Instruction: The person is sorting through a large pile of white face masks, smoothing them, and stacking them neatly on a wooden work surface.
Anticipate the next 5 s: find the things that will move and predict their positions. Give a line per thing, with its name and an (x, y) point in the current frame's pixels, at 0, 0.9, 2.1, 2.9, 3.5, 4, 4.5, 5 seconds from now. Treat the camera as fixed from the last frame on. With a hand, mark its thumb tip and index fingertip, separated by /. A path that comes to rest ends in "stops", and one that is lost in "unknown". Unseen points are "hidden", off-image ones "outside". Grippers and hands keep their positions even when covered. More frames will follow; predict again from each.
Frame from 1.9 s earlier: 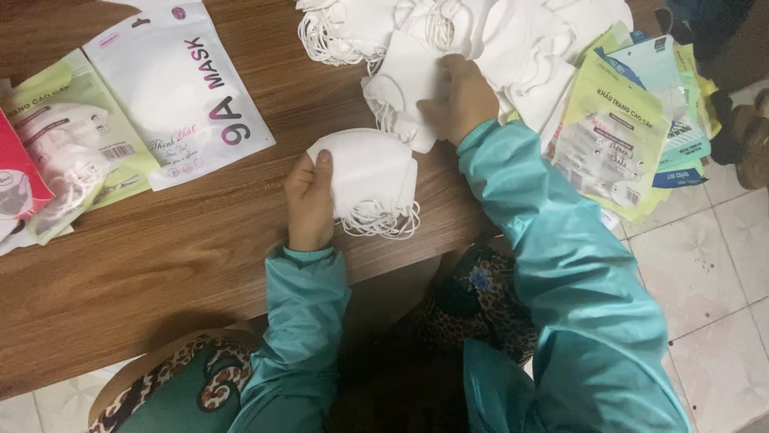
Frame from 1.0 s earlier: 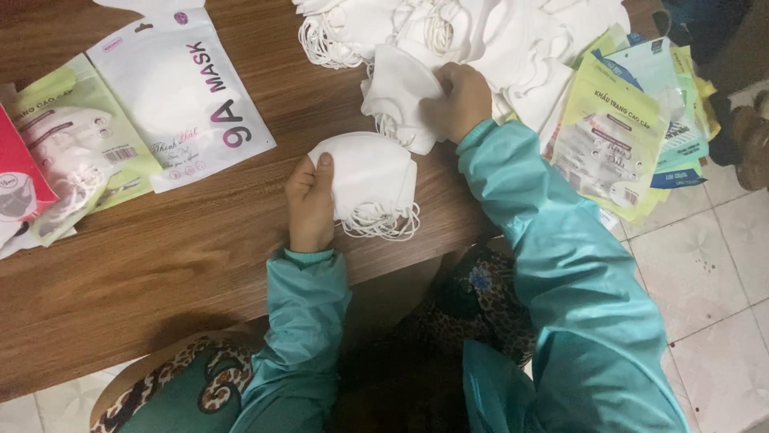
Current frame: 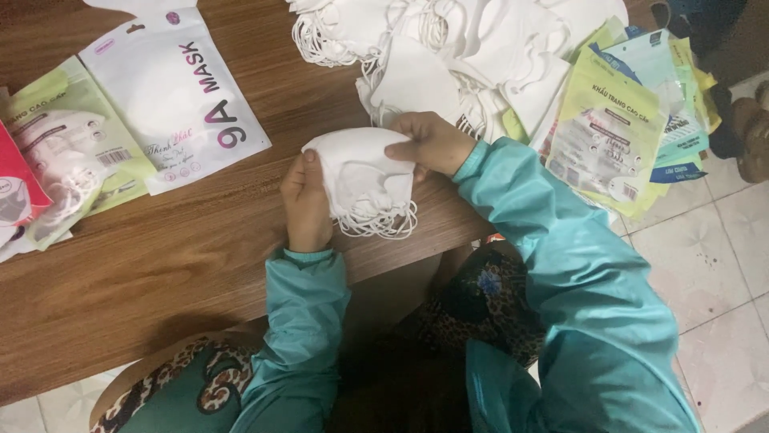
white face mask: (413, 82) (413, 82) (409, 92) (422, 58) (372, 162) (370, 172) (372, 176) (364, 167)
white face mask: hidden hidden hidden (403, 80) (403, 80) (403, 80) (399, 99) (401, 92)
left hand: (307, 149)/(330, 149) (321, 155)/(329, 142) (322, 156)/(328, 144) (323, 156)/(329, 142) (318, 154)/(331, 151) (336, 158)/(337, 146) (340, 159)/(344, 149) (321, 158)/(326, 141)
right hand: (383, 153)/(385, 147) (428, 98)/(444, 59) (438, 84)/(433, 75) (467, 40)/(464, 42) (384, 123)/(381, 124) (415, 90)/(430, 76) (426, 97)/(434, 77) (436, 61)/(442, 59)

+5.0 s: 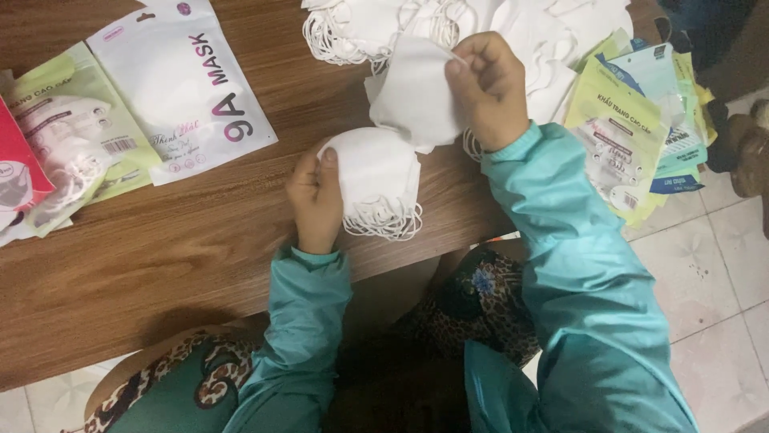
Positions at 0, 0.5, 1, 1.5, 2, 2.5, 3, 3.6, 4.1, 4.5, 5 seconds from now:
white face mask: (421, 90) (439, 96) (374, 168) (370, 160) (337, 150) (338, 151) hidden hidden hidden hidden hidden
white face mask: hidden hidden (418, 93) (418, 93) (417, 104) (427, 105) (377, 170) (332, 155) (327, 156) (329, 153) (312, 148)
loose bunch of white masks: hidden hidden hidden hidden hidden hidden (401, 94) (397, 109) (397, 79) (437, 34) (368, 57)
thin stack of white masks: hidden hidden hidden hidden hidden hidden (373, 171) (330, 158) (327, 157) (329, 156) (310, 152)
left hand: (330, 154)/(336, 138) (324, 150)/(331, 135) (324, 149)/(335, 133) (319, 154)/(332, 155) (287, 153)/(305, 162) (297, 150)/(312, 155) (330, 163)/(336, 148) (276, 154)/(287, 146) (280, 155)/(288, 147) (282, 154)/(290, 145) (257, 155)/(266, 156)
right hand: (450, 63)/(456, 61) (447, 75)/(451, 65) (382, 138)/(379, 133) (424, 104)/(431, 99) (438, 104)/(451, 85) (449, 78)/(452, 75) (379, 142)/(374, 132) (415, 144)/(408, 119) (421, 103)/(416, 81) (467, 46)/(472, 33) (460, 53)/(451, 54)

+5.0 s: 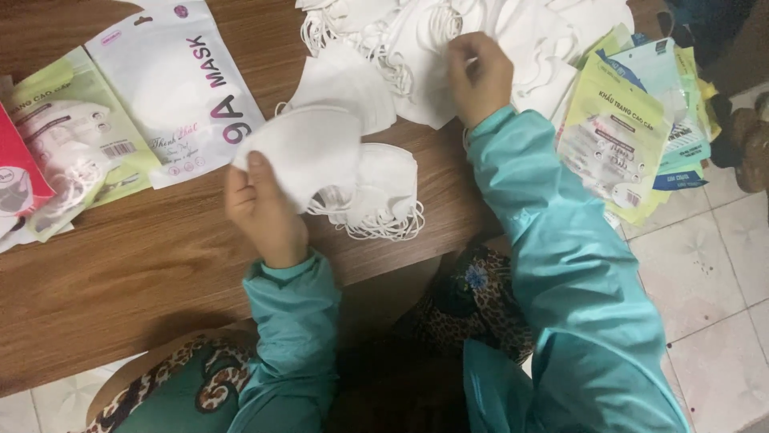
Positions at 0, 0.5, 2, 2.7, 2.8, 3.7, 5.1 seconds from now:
stack of white masks: (384, 184) (384, 184) (384, 184) (384, 184) (384, 184) (351, 203) (373, 173)
white face mask: (306, 152) (243, 155) (285, 159) (267, 159) hidden hidden hidden
white face mask: (345, 84) (345, 84) (357, 91) (335, 128) (324, 148) (283, 147) (317, 162)
thin stack of white masks: (306, 154) (245, 158) (288, 161) (299, 168) (317, 162) (285, 153) (321, 167)
left hand: (253, 157)/(263, 159) (189, 172)/(193, 155) (230, 158)/(241, 148) (259, 153)/(272, 156) (266, 154)/(276, 145) (247, 159)/(242, 143) (286, 148)/(290, 150)
right hand: (457, 52)/(448, 53) (361, 121)/(386, 61) (387, 103)/(391, 70) (376, 105)/(376, 103) (367, 122)/(363, 117) (342, 165)/(343, 137) (383, 86)/(395, 44)

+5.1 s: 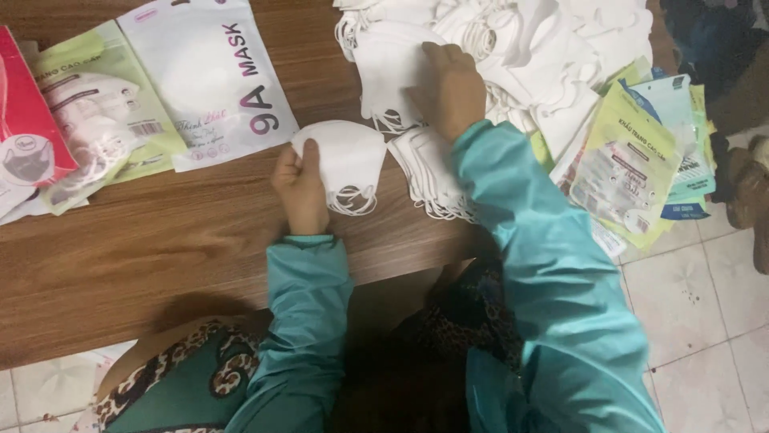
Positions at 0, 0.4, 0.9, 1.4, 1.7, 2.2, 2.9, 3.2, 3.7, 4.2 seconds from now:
white face mask: (392, 72) (380, 90) (361, 145) (357, 153) (357, 158) (359, 160) hidden hidden hidden hidden
white face mask: hidden (393, 60) (393, 60) (393, 60) (393, 60) (390, 87) (358, 154) (351, 158) stops
white face mask: hidden hidden hidden hidden hidden (395, 60) (395, 60) (395, 60) (388, 85) (391, 73)
thin stack of white masks: (342, 164) (345, 162) (355, 162) stops
left hand: (310, 142)/(314, 144) (311, 142)/(315, 136) (309, 138)/(322, 135) (316, 138)/(331, 139) (326, 146)/(326, 133) (331, 153)/(334, 138) (316, 137)/(329, 141) stops
right hand: (409, 90)/(426, 51) (423, 74)/(422, 69) (393, 123)/(395, 118) (383, 135)/(384, 129) (405, 91)/(415, 77) (427, 74)/(430, 67) (378, 141)/(377, 135) (398, 103)/(401, 90) (424, 94)/(424, 71) (430, 59)/(435, 58)

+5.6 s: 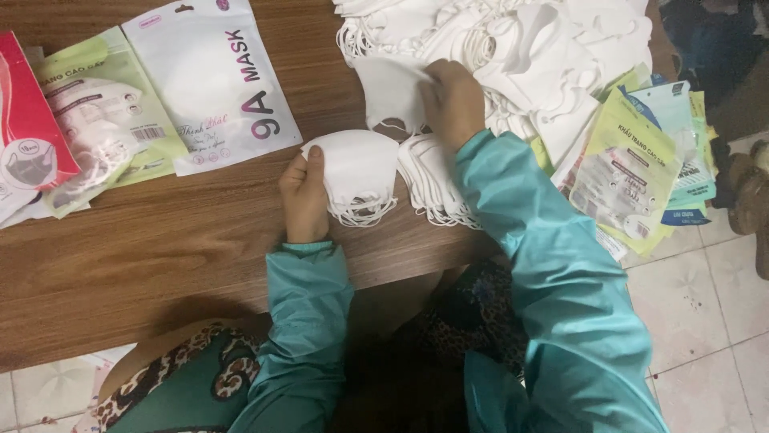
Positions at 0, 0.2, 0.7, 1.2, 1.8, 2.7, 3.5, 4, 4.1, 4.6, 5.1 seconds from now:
white face mask: (392, 89) (391, 79) (359, 157) (359, 159) (356, 164) (357, 165) hidden hidden hidden hidden hidden
white face mask: hidden hidden (402, 83) (402, 83) (399, 88) (395, 87) (359, 161) hidden hidden hidden hidden
thin stack of white masks: (357, 172) (357, 172) (359, 170) (359, 170) (356, 172) (357, 172) (358, 167) (274, 152) (277, 153) (269, 153) (324, 157)
small bunch of white masks: hidden hidden hidden hidden hidden hidden hidden (343, 171) (343, 171) (335, 164) (442, 124)
left hand: (315, 149)/(328, 144) (316, 148)/(327, 143) (310, 140)/(333, 142) (305, 142)/(333, 145) (321, 148)/(331, 141) (324, 150)/(327, 141) (317, 141)/(333, 135) (237, 144)/(254, 124) (244, 148)/(262, 128) (248, 156)/(261, 139) (283, 145)/(292, 133)
right hand: (427, 86)/(426, 76) (426, 72)/(429, 71) (387, 139)/(386, 132) (386, 143)/(385, 136) (406, 103)/(414, 76) (428, 85)/(424, 81) (384, 148)/(380, 140) (361, 182)/(361, 130) (357, 210)/(342, 150) (357, 183)/(336, 155) (466, 138)/(442, 114)

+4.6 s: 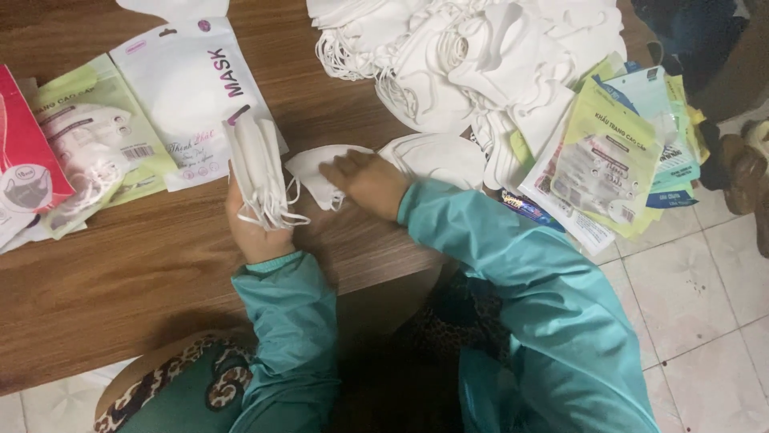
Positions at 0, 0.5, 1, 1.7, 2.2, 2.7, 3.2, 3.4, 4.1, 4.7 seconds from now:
stack of white masks: (435, 162) (435, 162) (435, 162) (435, 162) (435, 162) (431, 168) (464, 76) (468, 88) (465, 103) (465, 103)
thin stack of white masks: (258, 166) (308, 166) (332, 174) (341, 177) (340, 179) (341, 176) (341, 176) (346, 178) (359, 181) (356, 179)
small bunch of white masks: (322, 172) (423, 126) (443, 131) (431, 144) (425, 149) (434, 143) hidden hidden hidden hidden
left hand: (237, 171)/(250, 154) (267, 157)/(276, 145) (298, 158)/(279, 136) (315, 161)/(313, 147) (309, 159)/(311, 147) (310, 156)/(314, 144) (308, 159)/(308, 149) (315, 161)/(316, 150) (333, 166)/(333, 153) (329, 166)/(330, 152)
right hand: (346, 189)/(323, 164) (449, 138)/(423, 117) (464, 127)/(462, 105) (439, 150)/(453, 98) (421, 188)/(426, 115) (437, 211)/(406, 153) (481, 114)/(484, 49) (447, 152)/(450, 76) (476, 98)/(502, 62) (475, 97)/(508, 41)

